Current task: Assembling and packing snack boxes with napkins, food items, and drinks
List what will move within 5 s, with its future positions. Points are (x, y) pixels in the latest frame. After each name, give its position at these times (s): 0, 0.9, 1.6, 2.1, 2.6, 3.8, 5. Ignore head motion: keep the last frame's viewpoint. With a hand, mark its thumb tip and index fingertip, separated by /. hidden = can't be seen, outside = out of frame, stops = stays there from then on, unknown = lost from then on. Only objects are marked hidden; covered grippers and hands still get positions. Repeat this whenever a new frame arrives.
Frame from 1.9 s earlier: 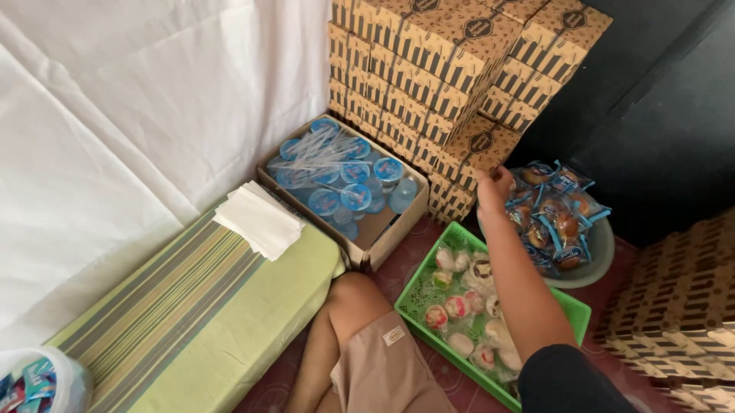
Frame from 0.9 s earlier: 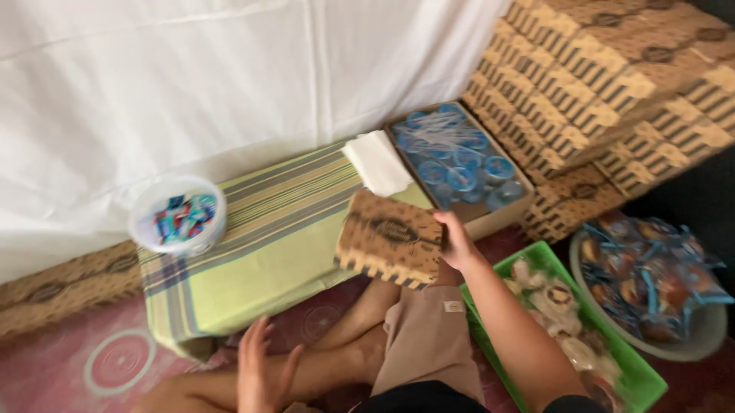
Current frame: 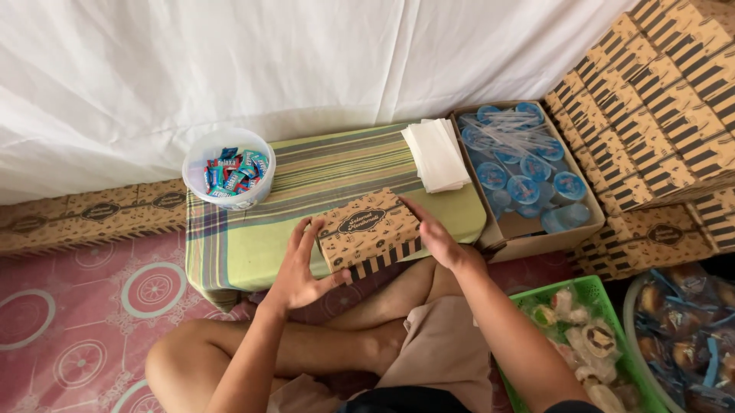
patterned cardboard snack box: (367, 234) (351, 213) (345, 206) (347, 212) (341, 192) (336, 187) (336, 187)
white paper napkin: hidden hidden hidden hidden hidden (436, 154) (332, 249)
left hand: (354, 279)/(321, 216) (280, 163)/(305, 173) (336, 215)/(332, 210) (312, 212)/(296, 200) (305, 227)/(294, 208) (302, 236)/(300, 218) (336, 259)/(337, 245)
right hand: (413, 232)/(399, 198) (390, 271)/(402, 237) (374, 209)/(360, 195) (373, 203)/(379, 183) (399, 199)/(397, 188) (454, 173)/(462, 158) (379, 279)/(382, 246)

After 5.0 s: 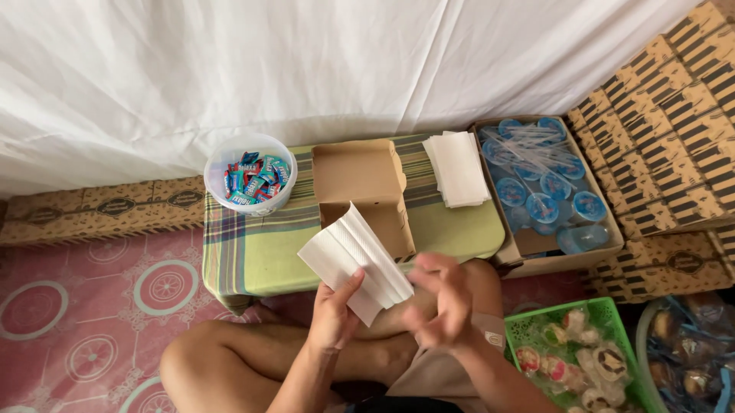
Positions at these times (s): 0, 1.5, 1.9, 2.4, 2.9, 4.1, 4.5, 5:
white paper napkin: (356, 263) (368, 229) (365, 228) (374, 222) (377, 224) (366, 230) (366, 230) (375, 229)
left hand: (360, 273)/(360, 258) (343, 230)/(340, 210) (342, 202)/(358, 180) (350, 212)/(373, 182) (374, 205)/(388, 177) (346, 204)/(360, 176) (343, 206)/(361, 182) (341, 256)/(351, 227)
right hand: (408, 300)/(412, 267) (373, 203)/(369, 199) (365, 214)/(366, 203) (337, 270)/(366, 261) (343, 276)/(367, 259) (336, 274)/(369, 255) (339, 282)/(374, 263) (344, 289)/(379, 263)

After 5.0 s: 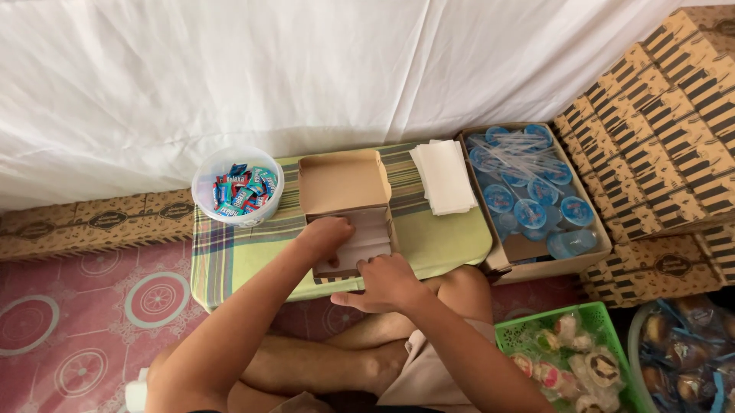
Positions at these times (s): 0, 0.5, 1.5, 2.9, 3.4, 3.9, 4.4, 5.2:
left hand: (332, 267)/(342, 237) (337, 262)/(340, 237) (339, 267)/(341, 238) (343, 249)/(342, 236) (352, 259)/(346, 237) (351, 263)/(347, 236) (351, 271)/(355, 246) (366, 257)/(370, 255)
right hand: (331, 301)/(368, 274) (332, 304)/(366, 271) (340, 305)/(366, 267) (350, 303)/(362, 253) (342, 314)/(364, 275) (349, 313)/(367, 269) (359, 328)/(359, 304) (365, 315)/(369, 292)

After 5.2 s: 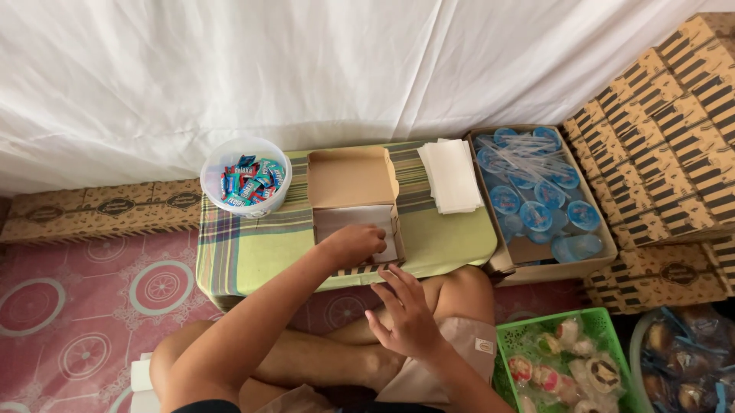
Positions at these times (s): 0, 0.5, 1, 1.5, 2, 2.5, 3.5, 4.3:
clear water cup with blue lid: (577, 248) (577, 248) (577, 248) (577, 248) (568, 245) (601, 217) (403, 227) (328, 244)
left hand: (369, 253)/(373, 251) (360, 252)/(369, 253) (358, 239)/(362, 230) (299, 280)/(280, 261) (303, 278)/(281, 261) (298, 280)/(279, 261) (314, 292)/(284, 261) (351, 280)/(307, 219)
right hand: (368, 309)/(372, 287) (375, 307)/(380, 286) (409, 291)/(418, 273) (526, 233)/(544, 217) (560, 246)/(587, 243) (604, 228)/(630, 223) (410, 230)/(400, 228) (331, 238)/(351, 250)

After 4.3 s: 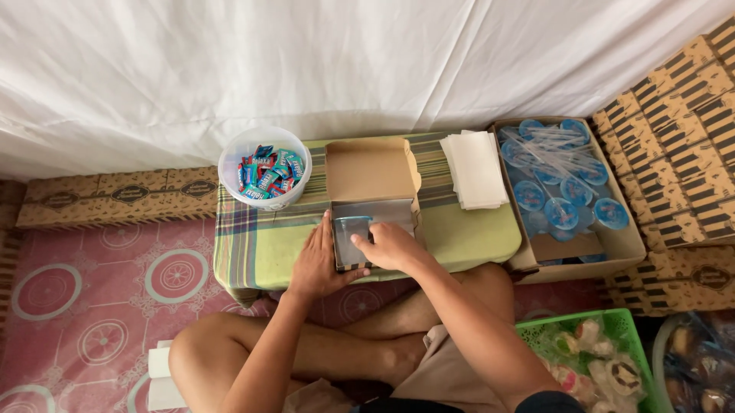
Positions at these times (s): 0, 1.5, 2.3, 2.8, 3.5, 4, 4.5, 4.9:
clear plastic straw: hidden hidden hidden (584, 189) (610, 173) (458, 250) (413, 316) (414, 360)
left hand: (372, 277)/(328, 214) (365, 284)/(328, 214) (329, 261)/(325, 215) (328, 259)/(326, 216) (328, 259)/(327, 216) (372, 290)/(360, 269) (381, 316)/(384, 306) (380, 363)/(383, 356)
right hand: (354, 234)/(373, 246) (392, 237)/(404, 217) (562, 204)/(564, 211) (590, 196)/(594, 193) (610, 194)/(598, 195) (498, 259)/(489, 251) (446, 321)/(437, 321) (452, 363)/(437, 344)

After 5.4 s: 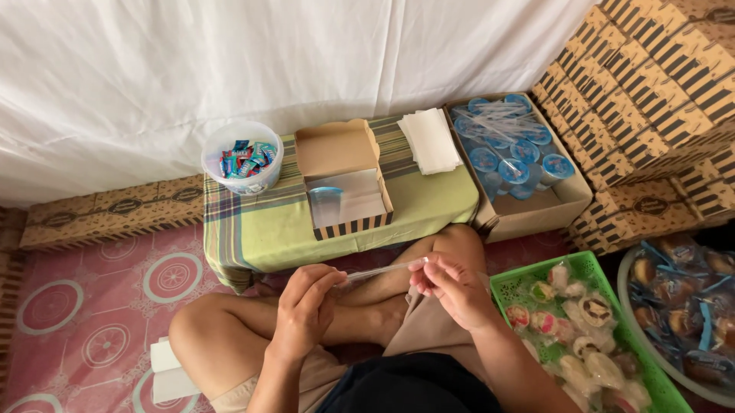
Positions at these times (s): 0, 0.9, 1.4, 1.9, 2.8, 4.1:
clear plastic straw: (379, 271) (381, 273) (384, 273) (386, 277) (387, 279) (389, 283)
left hand: (333, 281)/(342, 275) (348, 279)/(351, 272) (357, 282)/(357, 281) (362, 288)/(359, 285) (354, 284)/(357, 285) (373, 289)/(370, 298)
right hand: (432, 267)/(412, 268) (411, 269)/(406, 259) (412, 265)/(411, 261) (412, 270)/(409, 265) (413, 267)/(413, 293) (407, 275)/(407, 278)

